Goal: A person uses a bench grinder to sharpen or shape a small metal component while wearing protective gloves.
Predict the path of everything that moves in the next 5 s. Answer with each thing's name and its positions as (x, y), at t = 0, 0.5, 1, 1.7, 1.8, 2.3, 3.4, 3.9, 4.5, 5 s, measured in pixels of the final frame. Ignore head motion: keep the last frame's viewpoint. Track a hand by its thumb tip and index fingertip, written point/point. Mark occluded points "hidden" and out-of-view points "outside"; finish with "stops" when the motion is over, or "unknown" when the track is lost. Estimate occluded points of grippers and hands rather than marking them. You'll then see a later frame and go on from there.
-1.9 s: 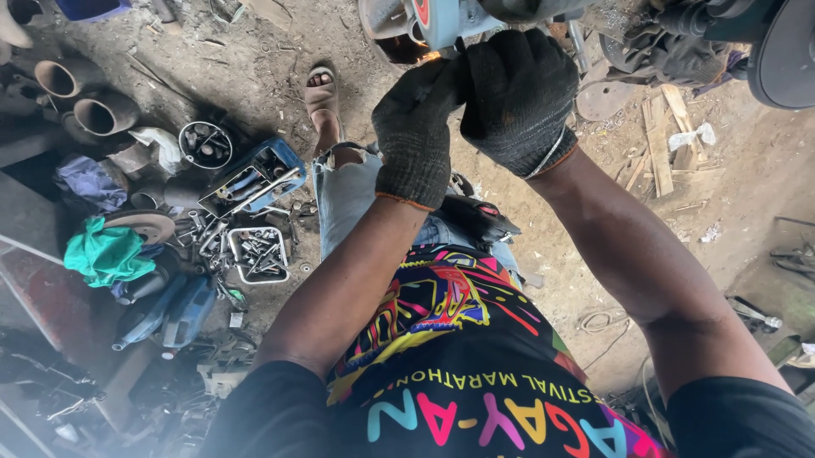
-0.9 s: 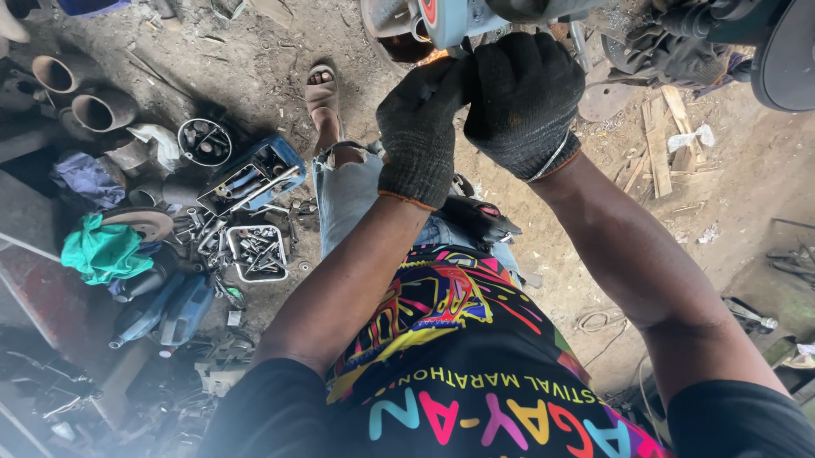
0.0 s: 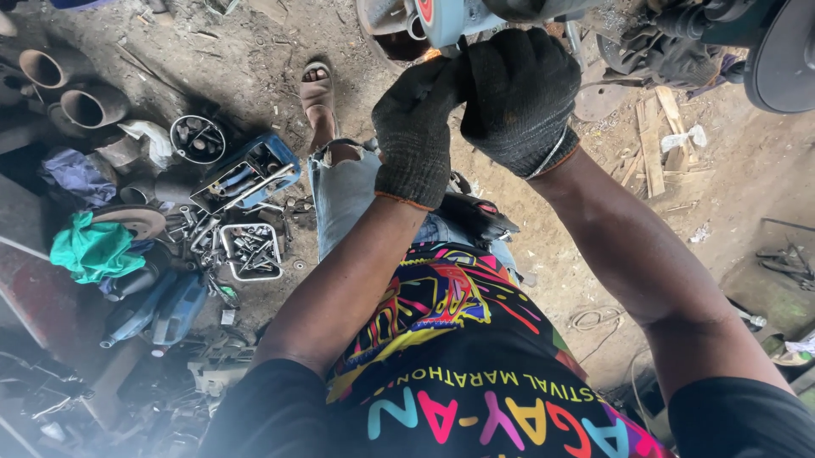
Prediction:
small metal tool bit: (462, 45) (462, 43) (461, 44) (462, 44) (463, 43) (462, 46) (554, 148) (702, 222) (751, 296) (743, 339)
left hand: (456, 71)/(453, 56) (455, 74)/(450, 57) (456, 72)/(453, 58) (460, 67)/(457, 53) (460, 68)/(457, 54) (459, 69)/(461, 59) (553, 158)/(568, 131) (701, 228)/(715, 207) (744, 321)/(768, 295) (718, 362)/(759, 357)
right hand: (475, 52)/(476, 34) (474, 53)/(474, 33) (473, 52)/(473, 31) (473, 54)/(476, 30) (475, 55)/(478, 31) (473, 55)/(475, 31) (547, 141)/(572, 120) (681, 214)/(738, 208) (721, 294)/(710, 282) (729, 326)/(708, 297)

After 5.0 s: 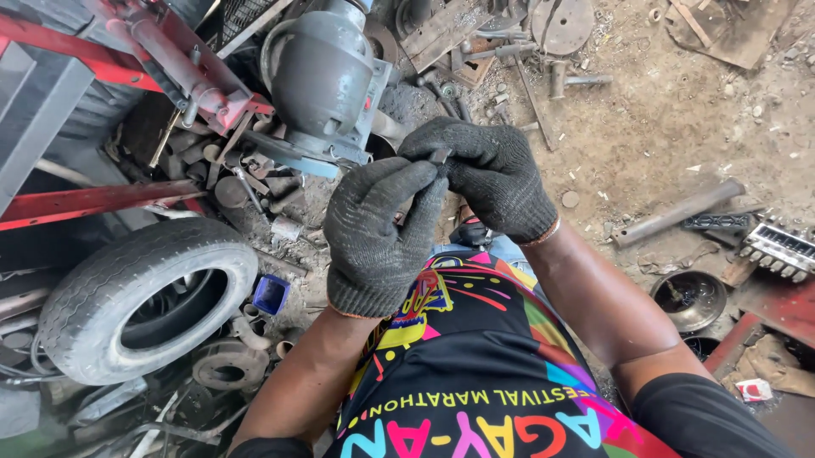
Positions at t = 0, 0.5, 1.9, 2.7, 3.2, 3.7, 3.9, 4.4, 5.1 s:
small metal tool bit: (439, 156) (404, 156) (345, 177) stops
left hand: (438, 179)/(426, 163) (375, 204)/(381, 220) (342, 202)/(338, 184) (337, 200)/(335, 183) (340, 204)/(338, 185) stops
right hand: (425, 161)/(411, 160) (394, 174)/(392, 169) (340, 185)/(344, 189) (336, 183)/(340, 186) (334, 182)/(340, 190) (341, 190)/(346, 196) stops

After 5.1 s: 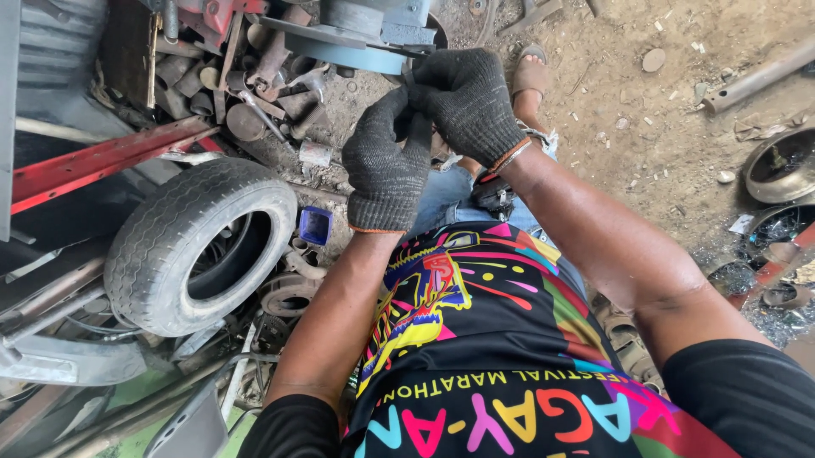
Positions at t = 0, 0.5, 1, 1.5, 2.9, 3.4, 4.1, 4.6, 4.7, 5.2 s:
small metal tool bit: (409, 76) (407, 76) (408, 72) (407, 76) (542, 188) (542, 179) (466, 143) (420, 137) (414, 130) (407, 103)
left hand: (416, 118)/(409, 92) (416, 119)/(410, 93) (418, 112)/(410, 88) (418, 119)/(411, 90) (525, 234)/(531, 209) (528, 232)/(533, 212) (484, 166)/(470, 145) (431, 141)/(438, 142) (419, 136)/(425, 135) (408, 114)/(412, 106)
right hand: (410, 90)/(419, 98) (407, 89)/(420, 100) (411, 87)/(416, 92) (410, 90)/(419, 101) (512, 194)/(488, 177) (508, 192)/(481, 163) (476, 154)/(472, 128) (431, 152)/(431, 136) (421, 149)/(423, 142) (408, 117)/(411, 121)

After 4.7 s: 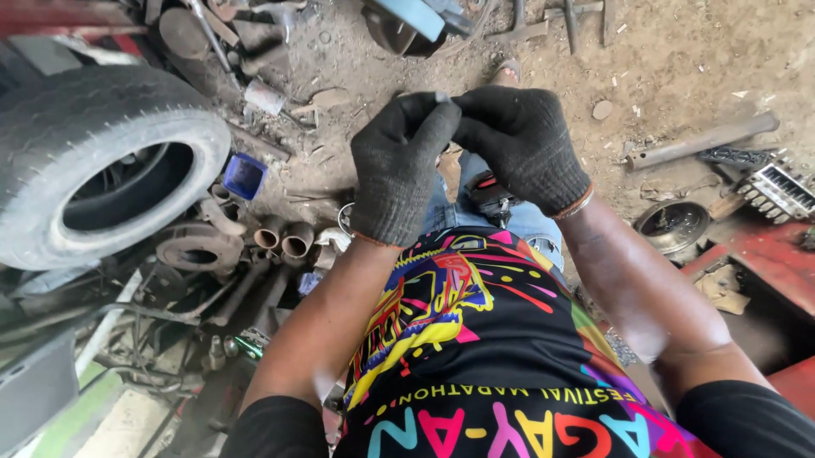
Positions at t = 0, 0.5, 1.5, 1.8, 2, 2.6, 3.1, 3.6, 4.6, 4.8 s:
small metal tool bit: (442, 98) (434, 67) (439, 47) (439, 47) (438, 48) stops
left hand: (447, 106)/(451, 107) (432, 79)/(434, 72) (439, 63)/(445, 60) (441, 64)/(445, 58) (441, 64)/(444, 57) (440, 62)/(445, 60) (438, 57)/(443, 61) (438, 62)/(440, 56) stops
right hand: (446, 120)/(445, 115) (433, 82)/(432, 88) (439, 64)/(436, 67) (439, 65)/(436, 66) (436, 66)/(434, 67) (431, 69)/(438, 71) stops

